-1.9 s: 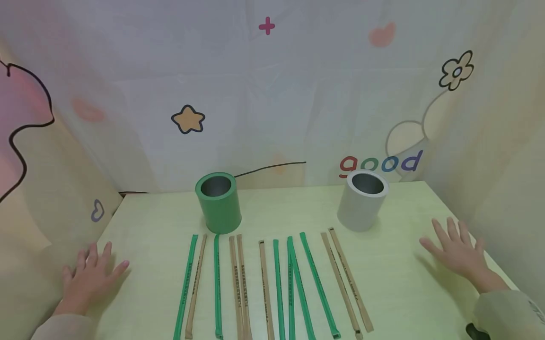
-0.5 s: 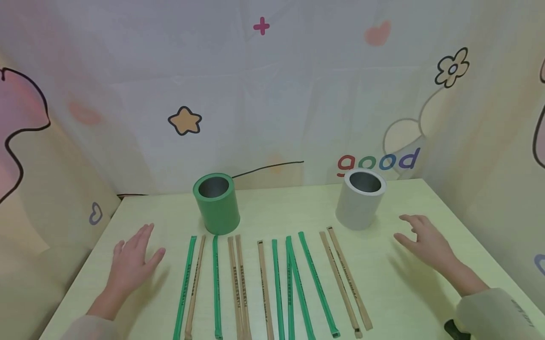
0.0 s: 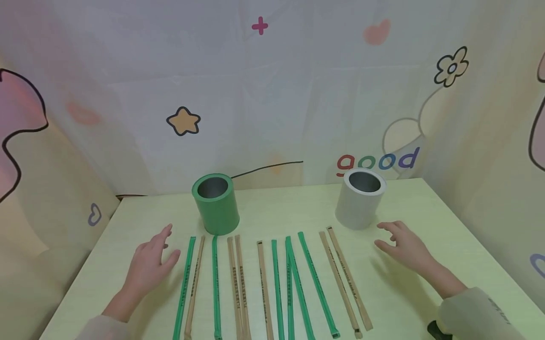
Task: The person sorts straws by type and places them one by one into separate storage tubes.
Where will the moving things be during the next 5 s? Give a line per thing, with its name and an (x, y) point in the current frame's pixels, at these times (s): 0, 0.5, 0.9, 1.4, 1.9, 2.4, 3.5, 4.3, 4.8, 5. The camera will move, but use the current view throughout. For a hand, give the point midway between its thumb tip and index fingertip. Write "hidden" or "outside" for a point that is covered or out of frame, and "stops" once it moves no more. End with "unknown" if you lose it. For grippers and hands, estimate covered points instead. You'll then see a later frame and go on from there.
left hand: (185, 233) (203, 234) (214, 233) (222, 233) (227, 232) (232, 231) (244, 229) (289, 236) (306, 239) (309, 238)
right hand: (372, 229) (353, 237) (341, 241) (337, 244) (336, 245) (345, 227) (383, 178) (376, 179) (370, 186) (366, 187)

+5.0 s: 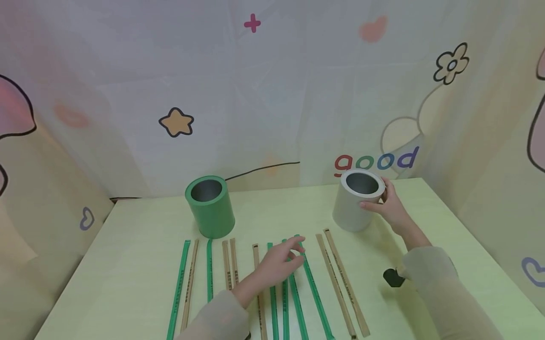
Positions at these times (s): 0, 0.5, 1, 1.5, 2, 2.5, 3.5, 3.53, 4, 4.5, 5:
left hand: (306, 241) (326, 246) (337, 244) (340, 252) (337, 253) stops

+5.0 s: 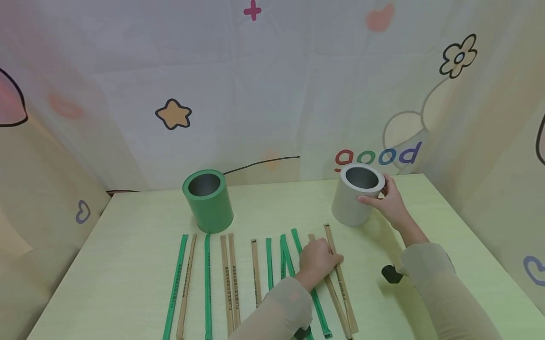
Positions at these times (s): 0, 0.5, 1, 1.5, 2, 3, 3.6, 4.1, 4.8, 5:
brown paper-wrapped straw: (341, 277) (333, 277) (331, 276) (335, 267) (334, 243) (330, 170) (326, 169) (327, 148) (342, 151) (348, 158)
left hand: (335, 253) (330, 253) (334, 253) (336, 245) (333, 220) (330, 160) (327, 153) (326, 144) (341, 148) (347, 154)

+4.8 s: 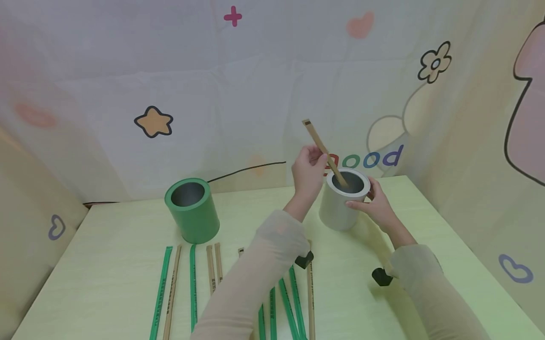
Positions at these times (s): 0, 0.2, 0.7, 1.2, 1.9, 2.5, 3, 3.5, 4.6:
brown paper-wrapped straw: (327, 155) (333, 162) (336, 173) (334, 176) (332, 180) stops
left hand: (325, 153) (331, 159) (335, 170) (332, 173) (316, 213) (314, 250) (313, 257) stops

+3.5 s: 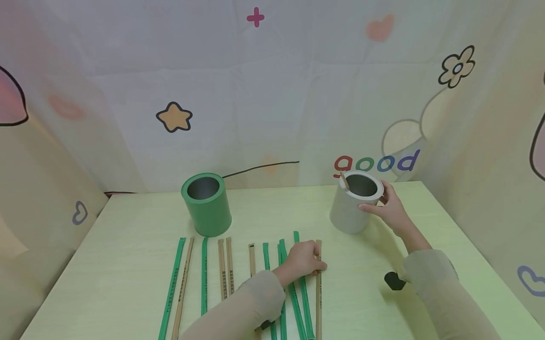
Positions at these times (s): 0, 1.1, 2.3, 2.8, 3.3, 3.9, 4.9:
brown paper-wrapped straw: (318, 290) (317, 290) (333, 247) (328, 177) (328, 156) (332, 154) (349, 175)
left hand: (322, 255) (319, 255) (321, 204) (310, 154) (312, 142) (321, 144) (344, 171)

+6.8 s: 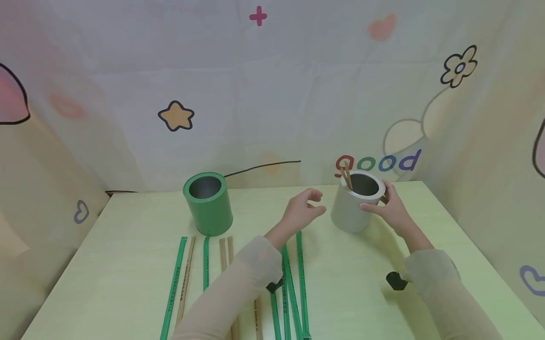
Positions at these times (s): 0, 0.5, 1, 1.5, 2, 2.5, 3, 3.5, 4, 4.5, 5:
green paper-wrapped straw: (302, 284) (302, 284) (302, 284) (302, 284) (302, 284) (302, 284) (301, 284) (308, 283) (316, 281) (315, 261) (312, 247)
left hand: (323, 199) (314, 203) (291, 206) (250, 197) (200, 187) stops
right hand: (366, 190) (364, 193) (362, 216) (332, 224) (311, 235) (302, 247) (299, 248) (300, 248) (302, 249) (300, 237) (297, 223)

